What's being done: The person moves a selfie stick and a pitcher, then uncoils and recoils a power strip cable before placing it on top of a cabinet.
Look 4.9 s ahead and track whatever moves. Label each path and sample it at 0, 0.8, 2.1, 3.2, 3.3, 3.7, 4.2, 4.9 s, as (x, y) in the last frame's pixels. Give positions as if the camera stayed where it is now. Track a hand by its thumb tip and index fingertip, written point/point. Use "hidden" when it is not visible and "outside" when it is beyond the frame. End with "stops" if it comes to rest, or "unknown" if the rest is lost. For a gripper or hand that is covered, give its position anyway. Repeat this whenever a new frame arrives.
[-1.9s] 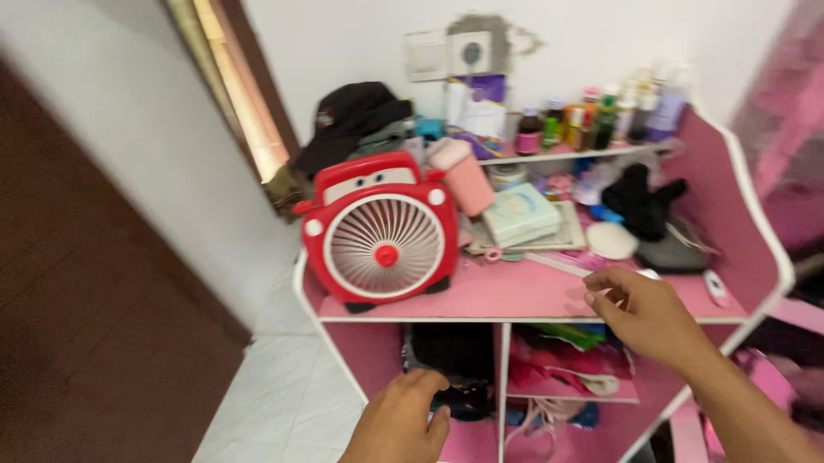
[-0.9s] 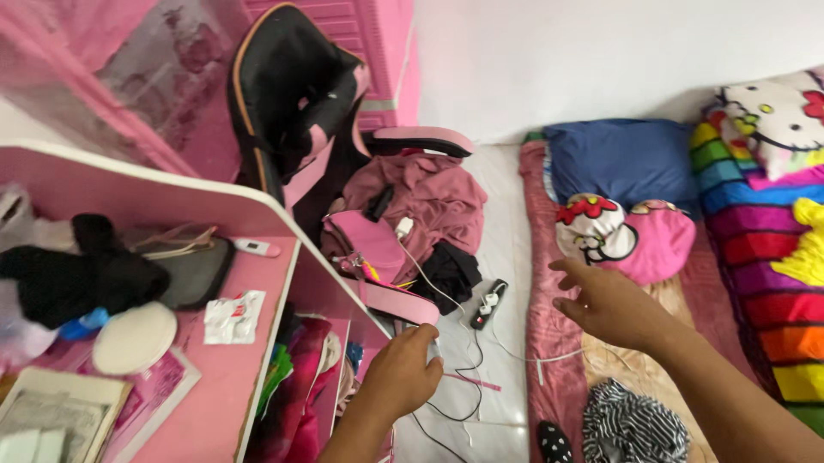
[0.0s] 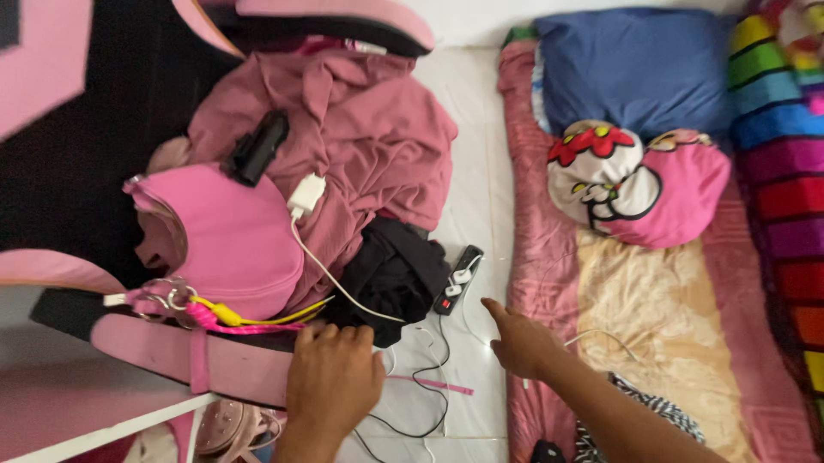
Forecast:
black power strip with cable: (458, 280) hidden (408, 394) (399, 376) (397, 379) (382, 389) (392, 381) (405, 365)
pair of white chargers with cables: (457, 283) hidden (424, 390) (417, 407) (413, 403) (400, 386) (404, 366) (421, 349)
left hand: (378, 355)/(367, 343) (394, 314)/(371, 299) (381, 415)/(387, 436) (360, 444)/(369, 435) (356, 442)/(366, 437) (343, 435)/(351, 445) (342, 423)/(369, 457) (348, 414)/(374, 452)
right hand: (495, 345)/(485, 297) (457, 276)/(461, 269) (430, 412)/(430, 418) outside/(398, 421) outside/(395, 423) (434, 399)/(424, 369) (417, 454)/(377, 399) (403, 425)/(412, 412)

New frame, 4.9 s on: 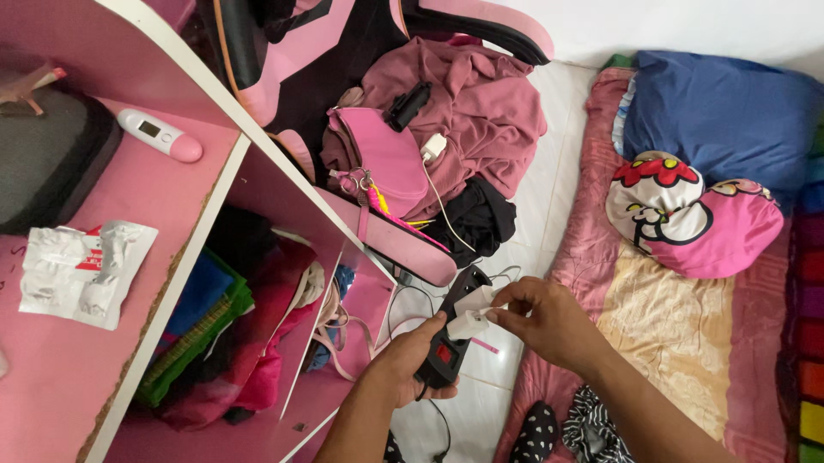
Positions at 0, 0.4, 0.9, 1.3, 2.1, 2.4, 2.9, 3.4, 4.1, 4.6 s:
right hand: (491, 318)/(496, 313) (491, 316)/(495, 308) (481, 317)/(483, 307) (485, 312)/(492, 300) (498, 298)/(496, 289) (499, 292)/(504, 301) (494, 293)/(492, 287) (495, 326)/(489, 316) (483, 334)/(480, 325) (484, 333)/(471, 308)

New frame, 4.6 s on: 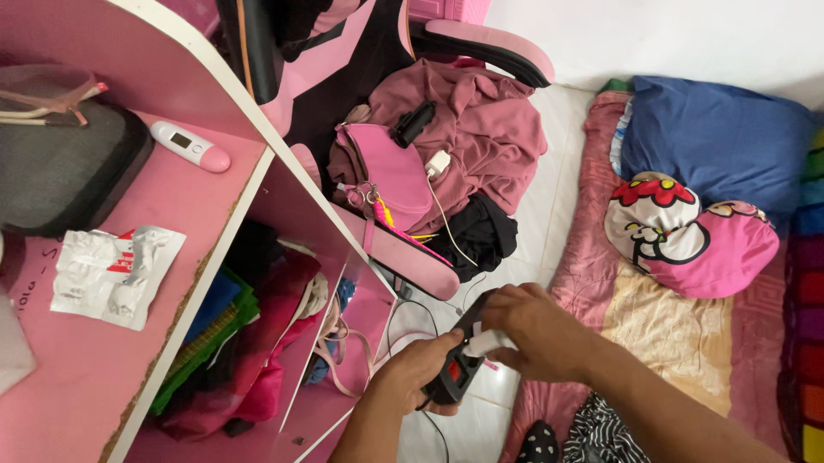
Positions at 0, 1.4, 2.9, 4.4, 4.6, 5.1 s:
black power strip with cable: (463, 350) (446, 413) (460, 72) (398, 188) outside hidden
pair of white chargers with cables: (485, 342) (592, 259) (569, 293) hidden hidden hidden
left hand: (456, 333)/(461, 367) (421, 408)/(426, 426) (346, 172)/(464, 196) (390, 259)/(413, 217) outside unknown
right hand: (494, 358)/(482, 332) (585, 288)/(595, 267) (571, 316)/(561, 327) outside unknown

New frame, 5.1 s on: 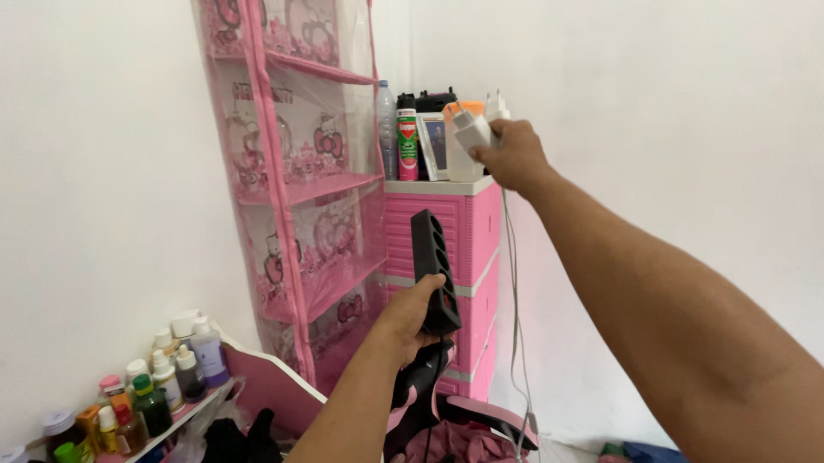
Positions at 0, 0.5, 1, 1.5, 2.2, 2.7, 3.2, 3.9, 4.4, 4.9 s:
black power strip with cable: (435, 273) (396, 179) (376, 188) (373, 205) (411, 281) (438, 370) (434, 357) (469, 347) outside outside
pair of white chargers with cables: (480, 126) (434, 150) (427, 168) (431, 104) (461, 287) (475, 439) outside stops
left hand: (441, 278)/(449, 296) (404, 189)/(413, 202) (384, 197)/(391, 210) (380, 214)/(388, 227) (417, 294)/(422, 307) (440, 382)/(444, 393) (429, 376)/(444, 385) (506, 376)/(508, 365) outside outside
right hand: (474, 156)/(484, 140) (431, 174)/(440, 162) (422, 190)/(428, 181) (421, 130)/(425, 117) (452, 307)/(456, 298) (468, 451)/(471, 454) (462, 415)/(445, 428) (559, 460)/(549, 449) (715, 457)/outside outside

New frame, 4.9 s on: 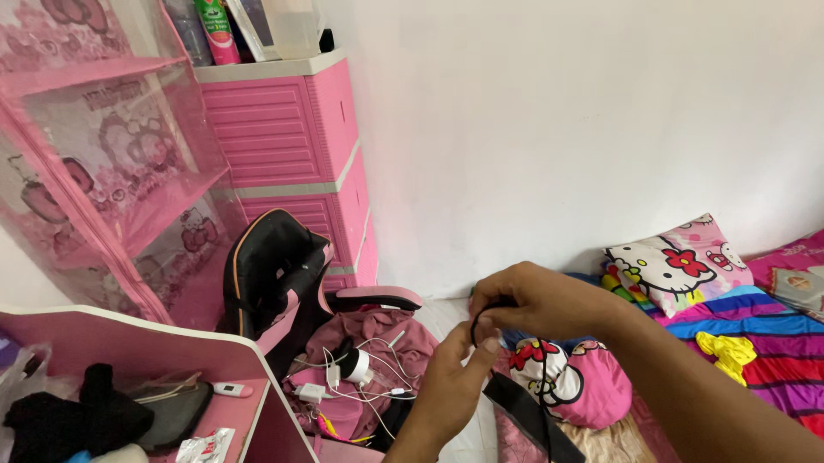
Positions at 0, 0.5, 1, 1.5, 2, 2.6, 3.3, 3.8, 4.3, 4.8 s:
black power strip with cable: (530, 418) (409, 436) (439, 424) (428, 439) (448, 446) (429, 453) (466, 453) (444, 454) stops
left hand: (484, 341)/(486, 336) (409, 307)/(425, 328) (426, 299)/(450, 304) (425, 308)/(440, 337) (454, 313)/(478, 343) (445, 320)/(459, 354) (456, 309)/(483, 341) (460, 318)/(477, 343) (445, 309)/(448, 336) (454, 314)/(469, 343)
right hand: (485, 325)/(482, 325) (562, 320)/(556, 319) (502, 385)/(489, 375) (542, 317)/(533, 311) (484, 308)/(480, 306) (539, 295)/(532, 294) (493, 316)/(478, 302) (493, 304)/(484, 298) (512, 299)/(507, 303) (499, 306)/(505, 298)

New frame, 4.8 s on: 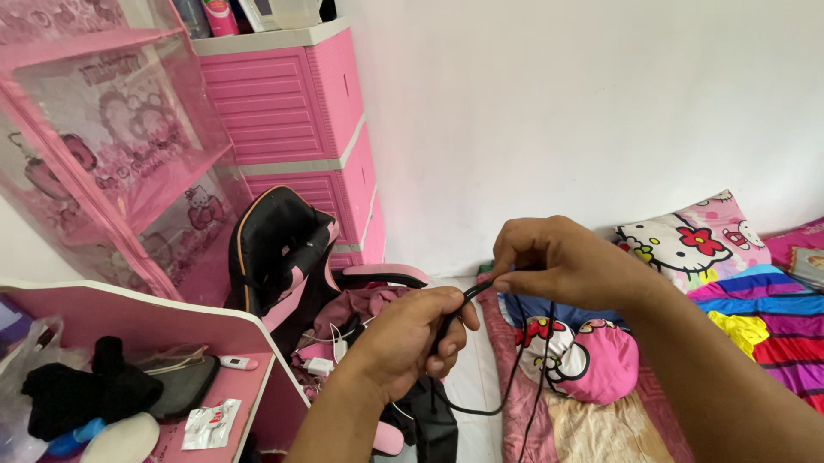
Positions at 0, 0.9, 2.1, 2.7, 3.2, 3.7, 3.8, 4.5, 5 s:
black power strip with cable: (435, 428) (380, 428) (454, 426) (427, 420) (395, 407) (467, 358) (490, 353) (594, 257) (551, 154)
left hand: (452, 293)/(467, 323) (375, 263)/(376, 288) (431, 279)/(446, 305) (421, 273)/(427, 301) (356, 247)/(367, 267) (445, 247)/(460, 266) (473, 247)/(487, 268) (587, 191)/(590, 209) (546, 86)/(552, 101)
right hand: (499, 286)/(505, 278) (554, 316)/(548, 319) (469, 295)/(476, 287) (522, 289)/(526, 299) (574, 325)/(568, 340) (522, 338)/(511, 335) (523, 317)/(513, 312) (611, 184)/(610, 175) (552, 202)/(548, 202)

